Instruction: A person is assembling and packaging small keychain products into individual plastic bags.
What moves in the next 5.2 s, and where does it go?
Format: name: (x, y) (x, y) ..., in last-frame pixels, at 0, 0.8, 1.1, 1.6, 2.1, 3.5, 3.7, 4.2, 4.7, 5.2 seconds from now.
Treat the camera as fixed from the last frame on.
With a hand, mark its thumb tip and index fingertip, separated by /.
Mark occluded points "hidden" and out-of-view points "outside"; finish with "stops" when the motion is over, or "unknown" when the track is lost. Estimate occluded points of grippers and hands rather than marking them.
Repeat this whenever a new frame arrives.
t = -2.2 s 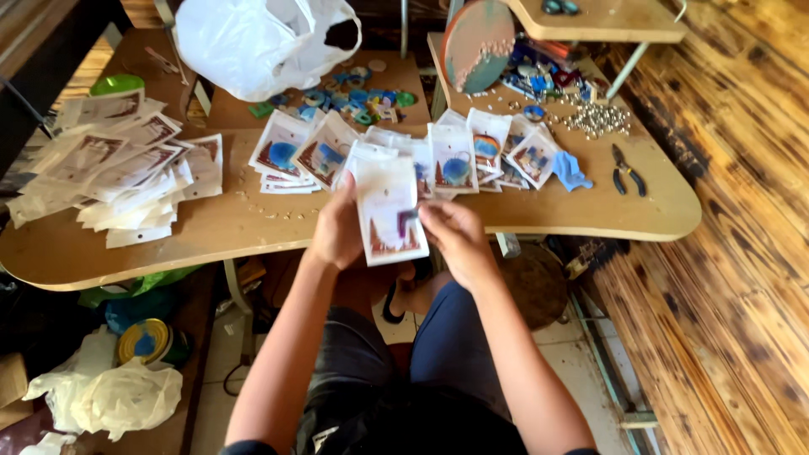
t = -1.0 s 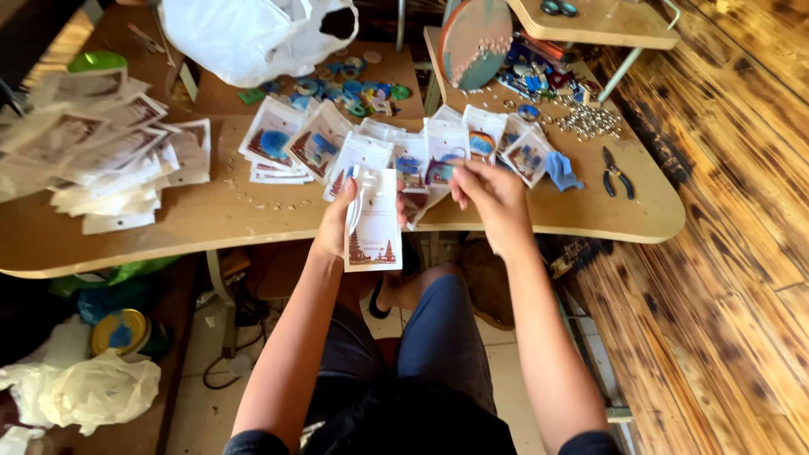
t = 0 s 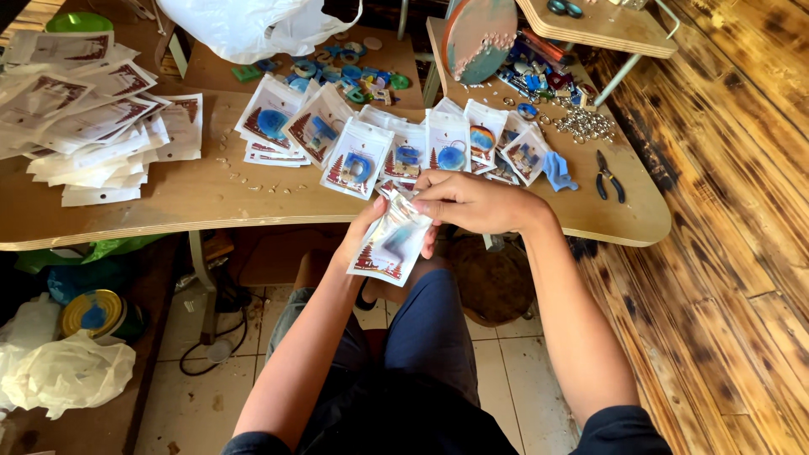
white printed zip pouch: (392, 238) (394, 238) (395, 232) (397, 234) (395, 224) (393, 186) (374, 171) (516, 136) (520, 140) (521, 141)
purple and teal letter keychain: (396, 243) (395, 242) (399, 240) (400, 251) (396, 241) (395, 203) (378, 189) (511, 149) (521, 146) (522, 147)
left hand: (382, 197)/(433, 212) (383, 194)/(435, 199) (383, 189)/(429, 192) (391, 184)/(430, 190) (384, 174)/(421, 176) (363, 146)/(380, 169) (335, 133)/(357, 154) (388, 248)/(407, 276) (397, 337)/(393, 342) (396, 338)/(394, 342)
right hand: (414, 207)/(397, 214) (409, 202)/(394, 192) (406, 182)/(388, 176) (397, 186)/(393, 226) (415, 165)/(392, 169) (428, 148)/(414, 169) (413, 170)/(408, 180) (526, 174)/(519, 176) (543, 152)/(536, 157) (563, 192)/(560, 187)

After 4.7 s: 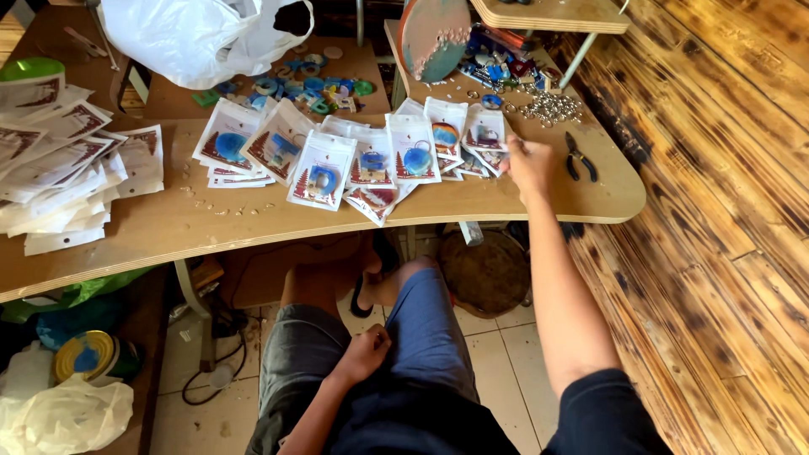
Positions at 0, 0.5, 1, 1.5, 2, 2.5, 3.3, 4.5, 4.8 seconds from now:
light blue cloth: (529, 161) (533, 165) (563, 164) (543, 94) (516, 100) (478, 109) (392, 320) (369, 164) (359, 160)
blue curved letter keychain: (490, 101) (490, 101) (490, 101) (490, 101) (494, 86) (457, 85) (378, 307) (339, 162) (333, 164)
left hand: (389, 341)/(386, 346) (389, 342)/(387, 346) (391, 344)/(388, 348) (394, 351)/(389, 353) (392, 350)/(389, 353) (392, 347)/(390, 350) (375, 312)/(378, 312) (334, 170)/(341, 163) (327, 169)/(337, 163)
right hand: (509, 139)/(503, 144) (536, 176)/(532, 172) (572, 174)/(562, 160) (521, 93)/(531, 100) (489, 102)/(509, 102) (453, 108)/(470, 77) (375, 324)/(383, 298) (349, 163)/(363, 159) (340, 155)/(349, 159)

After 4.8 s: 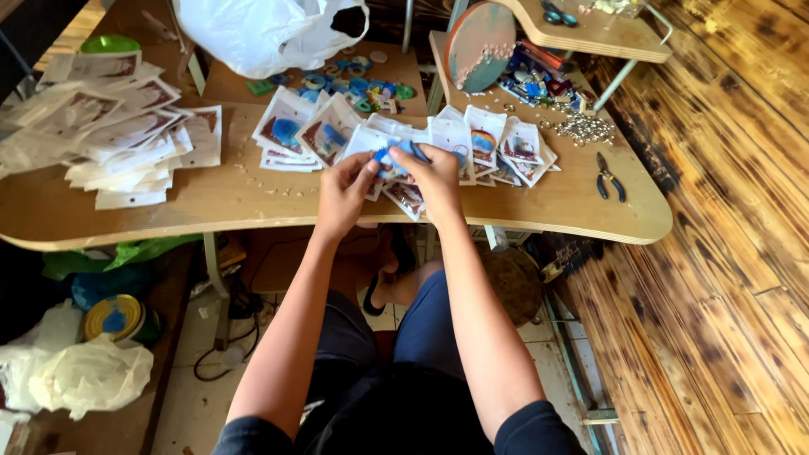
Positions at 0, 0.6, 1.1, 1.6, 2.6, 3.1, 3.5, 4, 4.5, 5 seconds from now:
light blue cloth: (407, 155) (410, 162) (419, 165) (405, 164) (392, 165) (399, 175) (408, 171) (391, 178) (404, 170) (388, 177)
left hand: (374, 162)/(383, 157) (381, 167)/(389, 164) (385, 173)/(393, 170) (380, 171)/(387, 166) (364, 159)/(378, 157) (369, 160)/(378, 164) (370, 161)/(378, 167) (373, 164)/(379, 171) stops
right hand: (387, 150)/(394, 155) (394, 169)/(397, 171) (396, 176)/(398, 171) (391, 168)/(394, 166) (373, 167)/(394, 156) (382, 180)/(384, 176) (390, 170)/(386, 177) (376, 183)/(384, 187) (390, 176)/(388, 185) (375, 187)/(384, 194)

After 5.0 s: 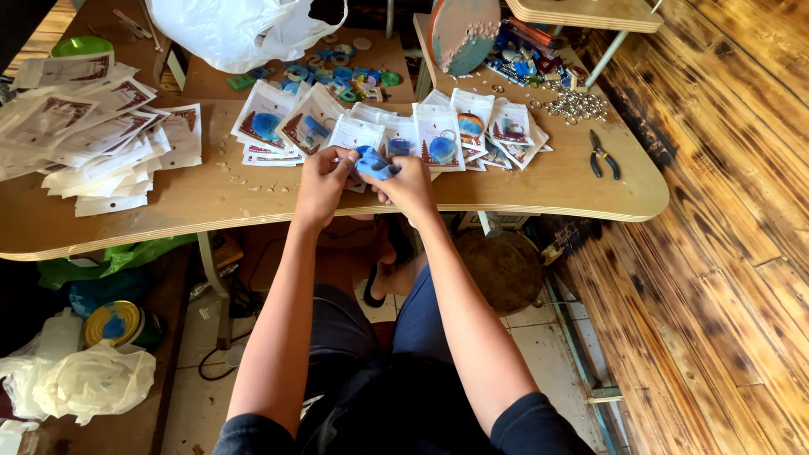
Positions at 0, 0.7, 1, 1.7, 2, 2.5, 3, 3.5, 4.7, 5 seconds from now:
light blue cloth: (374, 164) (561, 136) (554, 149) (552, 168) stops
blue curved letter keychain: (362, 158) (356, 146) (357, 148) (383, 171) (383, 181) (431, 180) stops
white printed zip pouch: hidden hidden hidden hidden hidden hidden hidden (241, 59) (340, 161) (347, 167)
left hand: (357, 150)/(363, 162) (347, 144)/(358, 149) (348, 147)/(360, 149) (380, 166)/(379, 169) (383, 172)/(377, 175) (170, 89)/(175, 79) (129, 138)/(137, 141) (218, 72)/(227, 63) (300, 112)/(369, 136) (316, 121)/(370, 139)
right hand: (361, 175)/(371, 182) (540, 152)/(552, 144) (541, 146)/(567, 129) (376, 188)/(373, 157) (387, 185)/(389, 176) (436, 182)/(439, 183) (436, 182)/(438, 186) (436, 181)/(438, 185) (437, 180)/(436, 180) (436, 179)/(434, 180)

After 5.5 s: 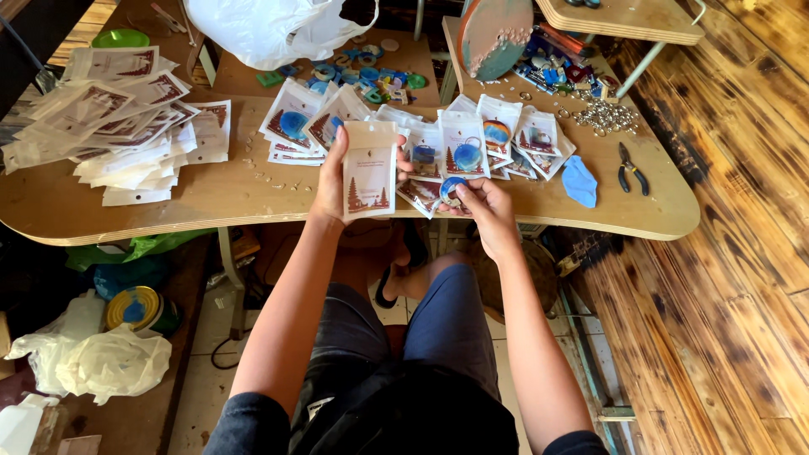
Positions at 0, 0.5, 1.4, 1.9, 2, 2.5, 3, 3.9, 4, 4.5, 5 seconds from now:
blue curved letter keychain: (453, 188) (454, 186) (384, 140) (377, 168) (377, 168) (379, 184) (378, 187) (376, 192) (376, 193) (374, 210) (376, 207)
white printed zip pouch: (369, 169) (372, 178) (372, 180) (374, 180) (374, 181) (374, 179) (373, 179) (373, 180) (372, 180) (371, 186) (373, 186)
left hand: (340, 128)/(404, 137) (351, 135)/(404, 150) (359, 143)/(403, 142) (357, 141)/(404, 149) (356, 140)/(403, 147) (358, 142)/(406, 147) (356, 140)/(404, 146) (353, 141)/(396, 145) (355, 142)/(396, 148) (362, 141)/(402, 151) (346, 133)/(403, 148)
right hand: (459, 187)/(456, 187) (462, 185)/(459, 184) (387, 140)/(391, 123) (386, 160)/(379, 153) (388, 154)/(380, 151) (384, 131)/(377, 122) (379, 122)/(366, 117) (370, 130)/(368, 127) (370, 134)/(366, 127) (366, 149)/(367, 146) (393, 131)/(381, 127)

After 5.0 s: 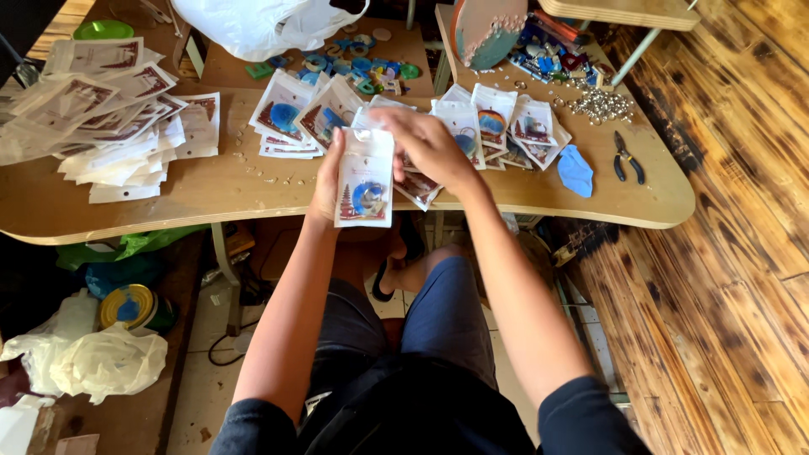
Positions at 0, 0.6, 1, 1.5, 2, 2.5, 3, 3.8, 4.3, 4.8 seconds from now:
blue curved letter keychain: (369, 198) (395, 178) (396, 182) (399, 182) (393, 177) (390, 175) (395, 150) (457, 127) stops
white printed zip pouch: (365, 177) (391, 159) (394, 166) (396, 166) (388, 161) (387, 157) (390, 130) (454, 113) stops
pouch with round blue keychain: (459, 130) (459, 130) (459, 130) (459, 130) (454, 135) (455, 158) stops
pouch with blue letter keychain: (421, 151) (421, 151) (421, 151) (421, 151) (421, 151) (421, 151) (421, 151) (419, 132) stops
left hand: (336, 123)/(395, 138) (382, 130)/(381, 143) (376, 128)/(378, 150) (364, 127)/(380, 153) (355, 125)/(371, 149) (351, 121)/(367, 148) (375, 128)/(361, 110) (425, 183)/(418, 173) (422, 176)/(415, 165) (197, 89)/(194, 81)
right hand: (384, 120)/(371, 116) (400, 143)/(400, 145) (398, 137)/(396, 149) (420, 129)/(415, 161) (469, 143)/(447, 137) (409, 195)/(409, 190) (409, 166)/(408, 161) (471, 140)/(472, 162) (501, 141)/(488, 163) (415, 287)/(420, 310)

